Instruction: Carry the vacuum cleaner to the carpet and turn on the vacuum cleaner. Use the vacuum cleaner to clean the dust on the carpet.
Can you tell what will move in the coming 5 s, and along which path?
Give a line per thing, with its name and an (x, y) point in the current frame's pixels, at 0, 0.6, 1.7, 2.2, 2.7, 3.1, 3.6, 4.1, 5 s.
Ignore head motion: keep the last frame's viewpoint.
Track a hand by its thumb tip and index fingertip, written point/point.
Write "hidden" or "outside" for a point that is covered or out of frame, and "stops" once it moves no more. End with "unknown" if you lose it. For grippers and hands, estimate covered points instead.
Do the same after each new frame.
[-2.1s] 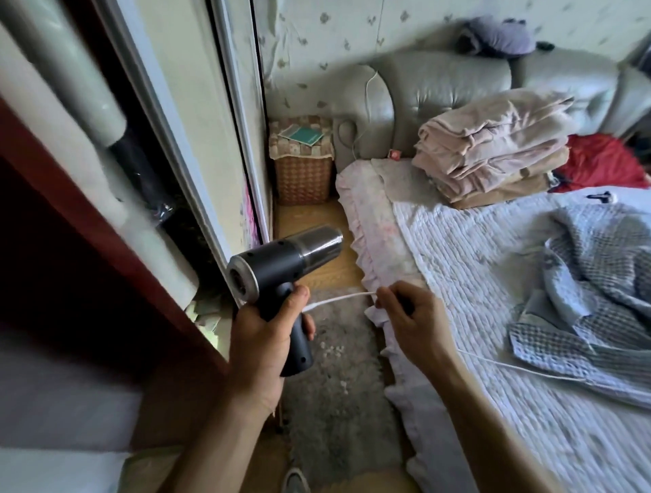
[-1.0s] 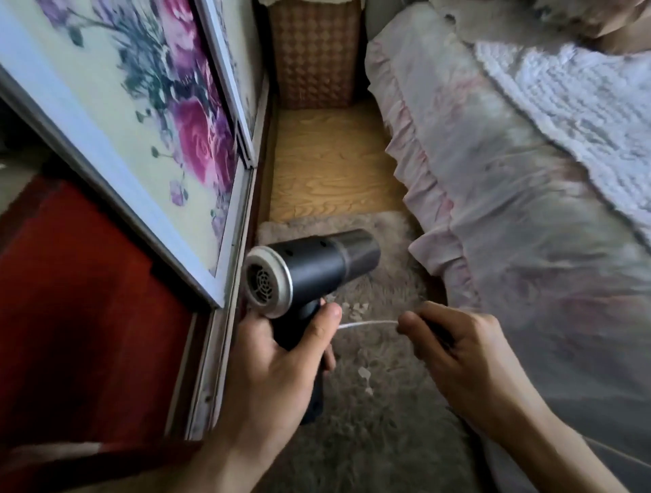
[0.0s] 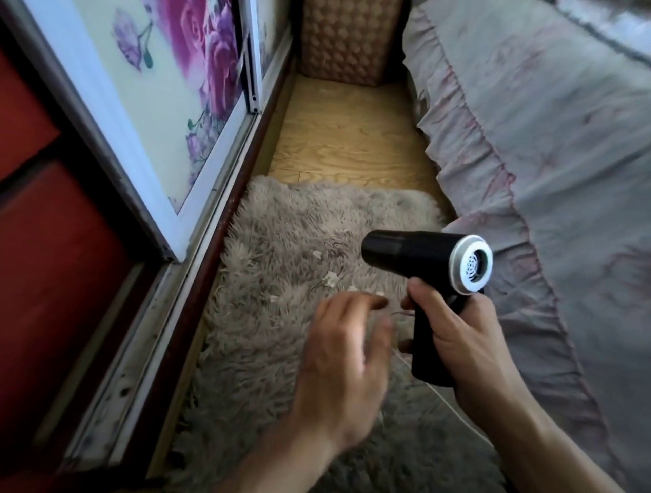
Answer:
black handheld vacuum cleaner: (432, 266) (315, 282) (351, 243) (355, 272) (362, 290) (407, 280) (381, 284) (415, 298) (438, 386)
white charging cable with plug adapter: (448, 404) (368, 376) (377, 310) (415, 372) (434, 395) (454, 404) (447, 391) (475, 423) (434, 434)
left hand: (382, 313)/(381, 300) (294, 347)/(273, 318) (289, 339)/(276, 318) (297, 339)/(284, 320) (315, 343)/(300, 323) (315, 346)/(301, 325) (313, 349)/(299, 328) (313, 353)/(298, 329) (321, 376)/(301, 348)
right hand: (406, 280)/(402, 301) (305, 298)/(315, 325) (340, 252)/(346, 272) (349, 283)/(358, 303) (354, 303)/(366, 324) (393, 288)/(404, 316) (373, 292)/(384, 315) (402, 309)/(417, 334) (428, 408)/(452, 428)

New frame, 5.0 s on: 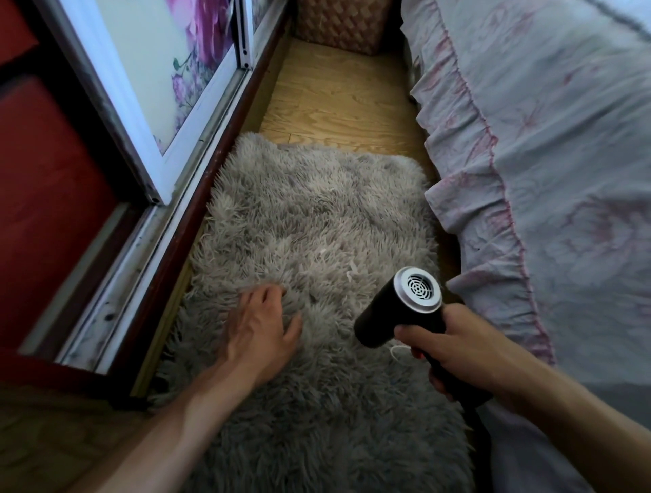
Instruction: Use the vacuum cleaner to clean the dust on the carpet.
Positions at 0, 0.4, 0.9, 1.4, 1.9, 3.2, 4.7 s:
black handheld vacuum cleaner: (403, 311) (391, 287) (393, 247) (397, 233) (395, 236) (340, 234) (334, 235)
white charging cable with plug adapter: (397, 351) (425, 365) (463, 384) (459, 382) (455, 381) (412, 336) (402, 324)
left hand: (298, 310)/(282, 287) (295, 313)/(280, 288) (291, 302)/(277, 280) (287, 300)/(274, 277) (286, 300)/(272, 279) (280, 293)/(267, 273) (282, 287)/(270, 272)
right hand: (393, 329)/(413, 346) (378, 298)/(392, 323) (380, 259)/(388, 282) (381, 245)/(389, 263) (382, 246)/(391, 268) (332, 245)/(343, 259) (326, 247)/(336, 264)

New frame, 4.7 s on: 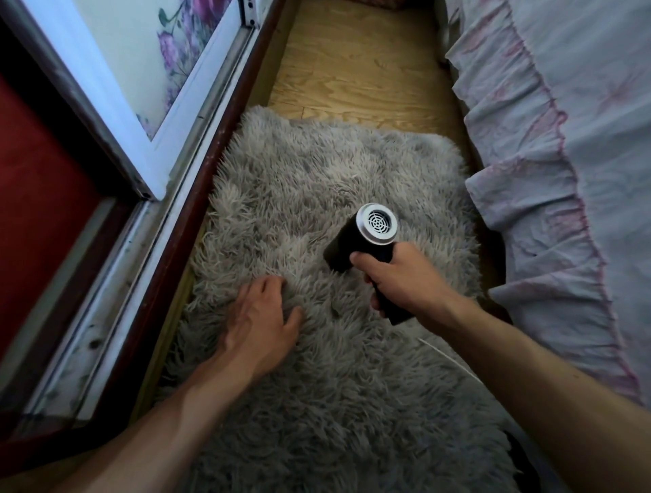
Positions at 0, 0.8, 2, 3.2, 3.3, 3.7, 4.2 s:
black handheld vacuum cleaner: (364, 242) (354, 252) (370, 248) (373, 247) (381, 244) (366, 244) (364, 252)
white charging cable with plug adapter: (450, 359) hidden hidden (422, 348) (438, 363) (406, 334) hidden
left hand: (299, 301)/(284, 280) (299, 301)/(283, 283) (293, 297)/(275, 279) (275, 297)/(260, 276) (278, 298)/(263, 277) stops
right hand: (353, 256)/(366, 278) (341, 261)/(351, 265) (355, 257)/(374, 278) (357, 255)/(372, 284) (365, 254)/(378, 285) (352, 253)/(366, 283) (347, 261)/(357, 283)

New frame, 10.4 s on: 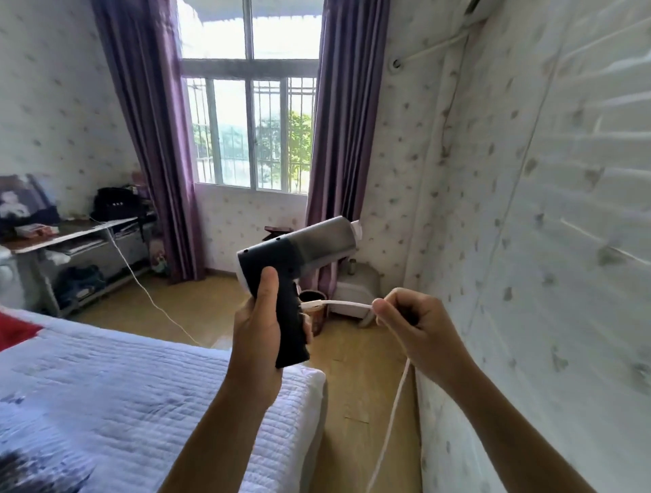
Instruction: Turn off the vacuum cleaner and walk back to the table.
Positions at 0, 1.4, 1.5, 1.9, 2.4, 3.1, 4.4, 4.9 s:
black handheld vacuum cleaner: (290, 261) (327, 186) (323, 182) (303, 176) (274, 166) (203, 163) (116, 154) (86, 152)
white charging cable with plug adapter: (405, 374) (361, 206) (357, 201) (331, 192) (295, 182) (230, 176) (145, 167) (117, 164)
left hand: (280, 269)/(299, 287) (328, 187)/(328, 197) (323, 181)/(325, 193) (304, 176)/(305, 185) (276, 166)/(277, 175) (205, 162)/(208, 171) (116, 153)/(120, 160) (86, 152)/(91, 157)
right hand: (372, 299)/(379, 322) (350, 192)/(355, 198) (345, 186)/(350, 193) (322, 179)/(324, 186) (285, 172)/(290, 177) (217, 166)/(221, 171) (134, 160)/(137, 163) (104, 157)/(107, 160)

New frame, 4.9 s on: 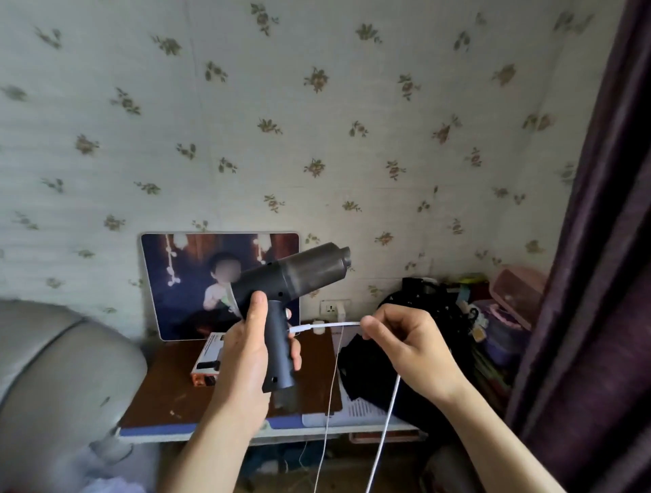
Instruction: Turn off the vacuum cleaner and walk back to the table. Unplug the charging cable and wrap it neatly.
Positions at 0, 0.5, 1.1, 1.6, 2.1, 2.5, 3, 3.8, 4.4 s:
black handheld vacuum cleaner: (283, 285) (318, 246) (297, 265) (298, 288) (305, 313) (290, 321) (292, 340) (296, 328) (290, 330)
white charging cable with plug adapter: (394, 396) (383, 300) (350, 304) (333, 325) (329, 352) (341, 347) (342, 362) (331, 346) (335, 341)
left hand: (270, 292)/(293, 314) (315, 246)/(325, 263) (301, 268)/(302, 280) (294, 290)/(301, 302) (300, 313)/(309, 330) (284, 320)/(292, 335) (289, 338)/(293, 354) (310, 331)/(308, 331) (321, 311)/(327, 315)
right hand: (362, 317)/(368, 340) (366, 260)/(371, 273) (331, 274)/(332, 284) (310, 301)/(310, 307) (306, 328)/(309, 336) (323, 321)/(327, 327) (327, 330)/(325, 336) (323, 320)/(321, 323) (340, 303)/(346, 306)

